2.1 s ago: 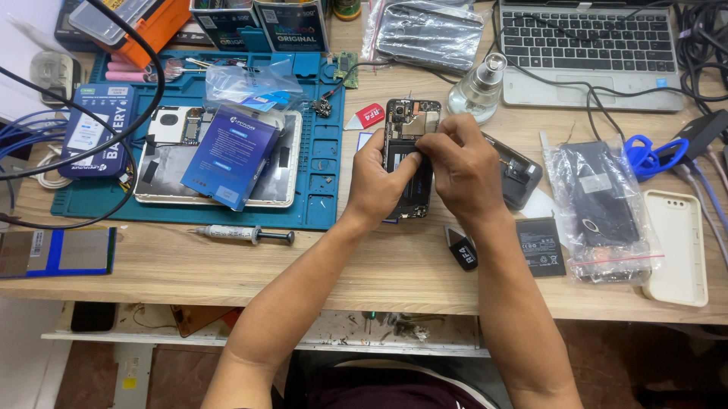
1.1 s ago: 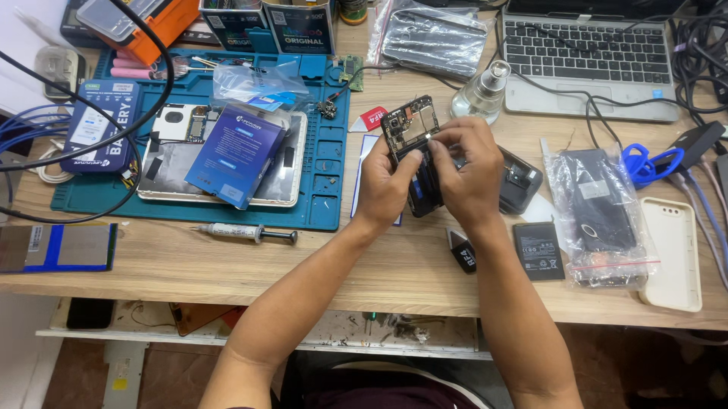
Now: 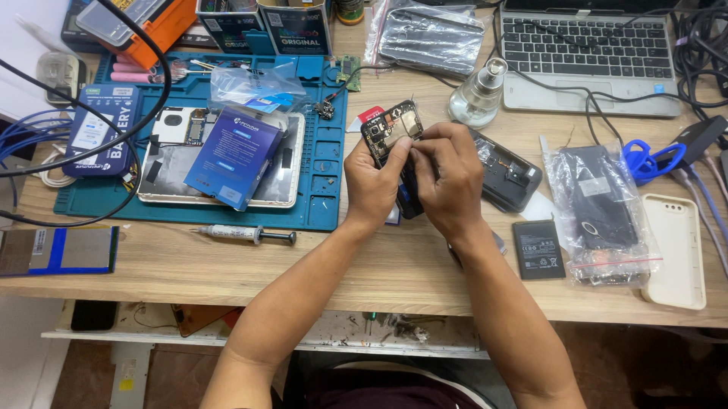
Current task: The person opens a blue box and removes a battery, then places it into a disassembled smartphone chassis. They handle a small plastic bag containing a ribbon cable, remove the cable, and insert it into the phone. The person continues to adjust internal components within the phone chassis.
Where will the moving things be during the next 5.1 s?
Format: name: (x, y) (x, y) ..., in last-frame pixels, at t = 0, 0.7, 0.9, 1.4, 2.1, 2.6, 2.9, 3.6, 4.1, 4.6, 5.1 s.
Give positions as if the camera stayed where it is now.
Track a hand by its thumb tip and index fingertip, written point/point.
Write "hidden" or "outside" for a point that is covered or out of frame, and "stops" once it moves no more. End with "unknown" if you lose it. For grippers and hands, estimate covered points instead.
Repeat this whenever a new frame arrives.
open smartphone chassis with battery: (400, 159) (403, 166) (403, 166) (401, 162) (394, 156) (415, 163) (419, 163) (415, 163) (412, 158) (404, 147) (397, 135)
left hand: (406, 142)/(405, 143) (406, 142)/(403, 142) (406, 142)/(403, 144) (400, 137)/(400, 141) (394, 132)/(393, 127) (421, 156)/(417, 139) (424, 160)/(420, 142) (418, 159)/(418, 145) (416, 151)/(413, 135) (407, 138)/(399, 128) (399, 135)/(398, 121)
right hand: (417, 150)/(418, 155) (432, 147)/(429, 153) (436, 144)/(433, 148) (432, 145)/(430, 147) (413, 171)/(413, 169) (434, 149)/(439, 129) (424, 152)/(442, 133) (447, 137)/(443, 137) (425, 152)/(440, 133) (419, 173)/(426, 131) (430, 155)/(435, 126)

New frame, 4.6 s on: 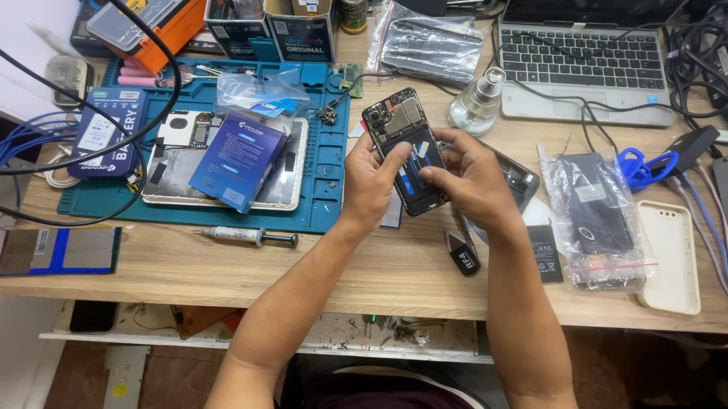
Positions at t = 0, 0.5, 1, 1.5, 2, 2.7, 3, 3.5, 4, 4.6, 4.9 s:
open smartphone chassis with battery: (406, 151) (399, 140) (402, 154) (431, 260) (421, 268) (410, 261) stops
small white and blue plastic parts bag: (387, 199) (387, 199) (387, 199) (387, 199) (361, 194) (350, 180) (371, 165) (417, 135) (437, 209) (455, 246) (444, 239)
black ribbon cable: hidden hidden hidden (380, 191) (389, 184) (390, 151) (400, 135) (393, 153) (405, 194) (405, 211) (402, 208)
left hand: (409, 142)/(402, 133) (401, 140)/(401, 126) (397, 147)/(399, 125) (376, 184)/(363, 159) (390, 199)/(365, 164) (381, 166)/(381, 150) (393, 151)/(392, 138) (377, 129)/(378, 127) (411, 168)/(412, 166) (422, 171)/(426, 147) (421, 173)/(422, 145)
right hand: (420, 177)/(427, 136) (431, 160)/(436, 132) (415, 172)/(432, 132) (444, 280)/(462, 239) (430, 285)/(460, 247) (423, 276)/(431, 225) (445, 179)/(447, 156) (417, 187)/(414, 168) (449, 162)/(444, 153) (438, 167)/(444, 164) (432, 174)/(435, 170)

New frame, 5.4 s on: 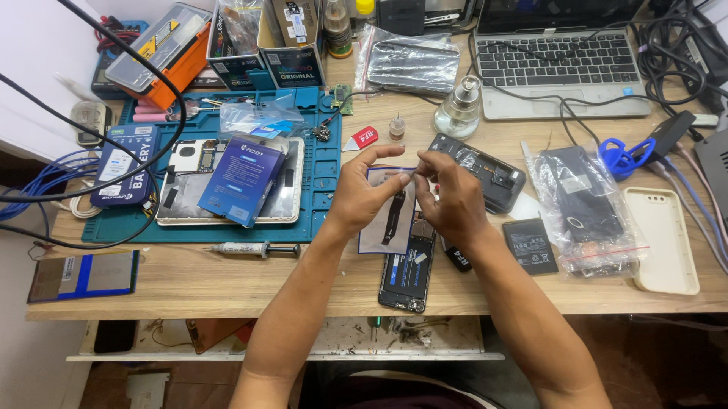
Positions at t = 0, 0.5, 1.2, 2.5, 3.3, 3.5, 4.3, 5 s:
small white and blue plastic parts bag: (388, 210) (393, 214) (393, 221) (372, 204) (388, 240) (389, 243) (373, 223) (366, 204)
black ribbon cable: (394, 216) (399, 221) (398, 228) (377, 209) hidden hidden hidden hidden
left hand: (409, 182)/(404, 152) (416, 183)/(409, 154) (414, 188)/(412, 165) (392, 171)/(373, 137) (416, 211)/(425, 213) (416, 212)/(421, 215) (390, 185)/(398, 187) (364, 159)/(371, 164)
right hand: (423, 182)/(423, 160) (430, 183)/(422, 175) (434, 179)/(452, 164) (418, 200)/(401, 189) (427, 211)/(420, 200) (427, 210)/(422, 206) (431, 217)/(431, 218) (447, 213)/(436, 201)

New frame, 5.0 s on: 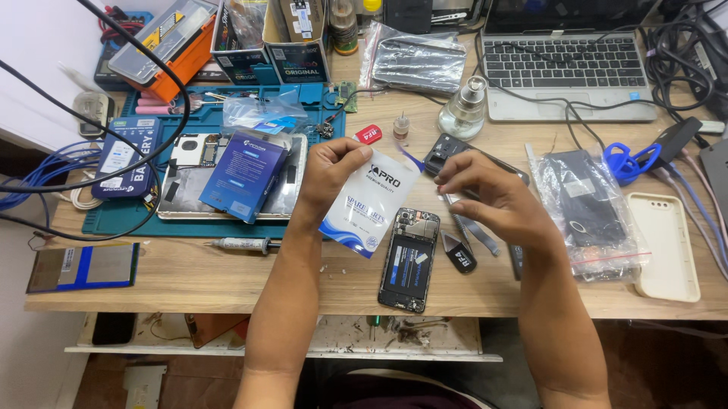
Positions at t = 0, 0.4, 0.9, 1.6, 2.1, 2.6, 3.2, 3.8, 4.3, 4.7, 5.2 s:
small white and blue plastic parts bag: (370, 201) (388, 185) (398, 184) (413, 171) (408, 166) (412, 164) (422, 164) stops
left hand: (369, 157)/(376, 161) (376, 152)/(383, 152) (396, 159)/(401, 158) (403, 177)/(370, 126) (400, 168)/(383, 139) (406, 165)/(393, 151) (426, 187)/(407, 163) stops
right hand: (451, 213)/(441, 201) (427, 214)/(421, 206) (426, 202)/(423, 160) (456, 172)/(449, 165) (460, 171)/(468, 167) (443, 179)/(439, 180) (443, 173)/(460, 182) (447, 174)/(469, 153) (453, 171)/(466, 173) (453, 173)/(466, 161) (487, 167)/(456, 164)

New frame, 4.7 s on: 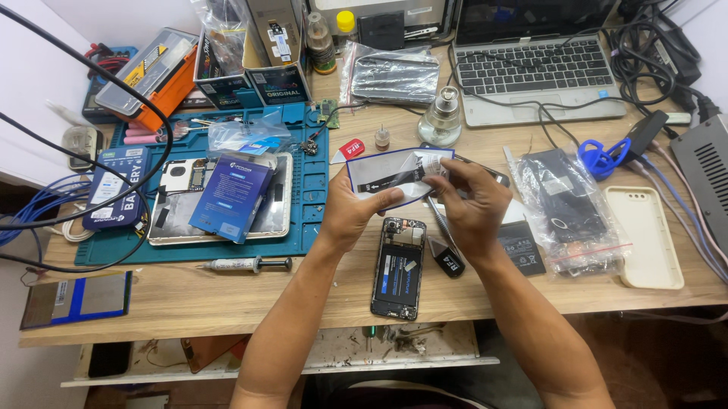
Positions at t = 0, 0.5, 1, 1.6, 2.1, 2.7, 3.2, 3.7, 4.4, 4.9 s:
small white and blue plastic parts bag: (399, 178) (400, 175) (399, 183) (400, 184) (405, 185) (351, 167) (361, 196) stops
black ribbon cable: (395, 180) (391, 178) (387, 182) (389, 186) (396, 185) (443, 156) (436, 170) (429, 166) (446, 158) (447, 158)
left hand: (405, 195)/(387, 174) (405, 197)/(385, 174) (405, 203)/(387, 177) (406, 207)/(394, 176) (401, 209)/(388, 166) (352, 183)/(311, 139) (360, 180)/(347, 154) (431, 288)/(384, 257) (433, 295)/(383, 255) (421, 293)/(382, 259)
right hand: (427, 182)/(439, 170) (460, 174)/(431, 173) (427, 191)/(428, 171) (423, 194)/(427, 181) (426, 190)/(424, 181) (481, 158)/(476, 158) (449, 178)/(462, 141) (451, 174)/(458, 168) (467, 167)/(472, 163) (468, 166)/(472, 163)

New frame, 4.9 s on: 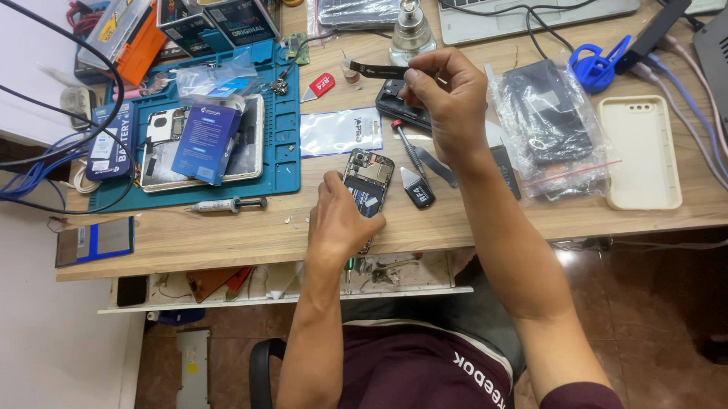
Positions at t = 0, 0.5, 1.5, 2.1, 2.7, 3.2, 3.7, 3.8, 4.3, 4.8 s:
open smartphone chassis with battery: (364, 199) (316, 103) (319, 89) (318, 92) (327, 99) (335, 103) (345, 113) (348, 114) (352, 116) (356, 118)
black ribbon cable: (384, 72) (371, 76) (355, 102) (365, 104) (370, 116) (366, 119) (374, 132) (376, 132) (378, 134) (382, 136)
left hand: (381, 222)/(344, 192) (347, 110)/(316, 102) (336, 99)/(328, 87) (336, 96)/(327, 90) (342, 103)/(334, 98) (352, 109)/(339, 99) (367, 118)/(357, 106) (367, 120)/(358, 107) (371, 125)/(360, 111) (373, 127)/(363, 114)
right hand: (408, 79)/(412, 75) (390, 97)/(398, 94) (364, 123)/(365, 114) (370, 115)/(372, 114) (369, 129)/(379, 94) (373, 118)/(381, 86) (361, 117)/(390, 56) (366, 117)/(391, 54) (376, 112)/(381, 61) (383, 114)/(387, 67)

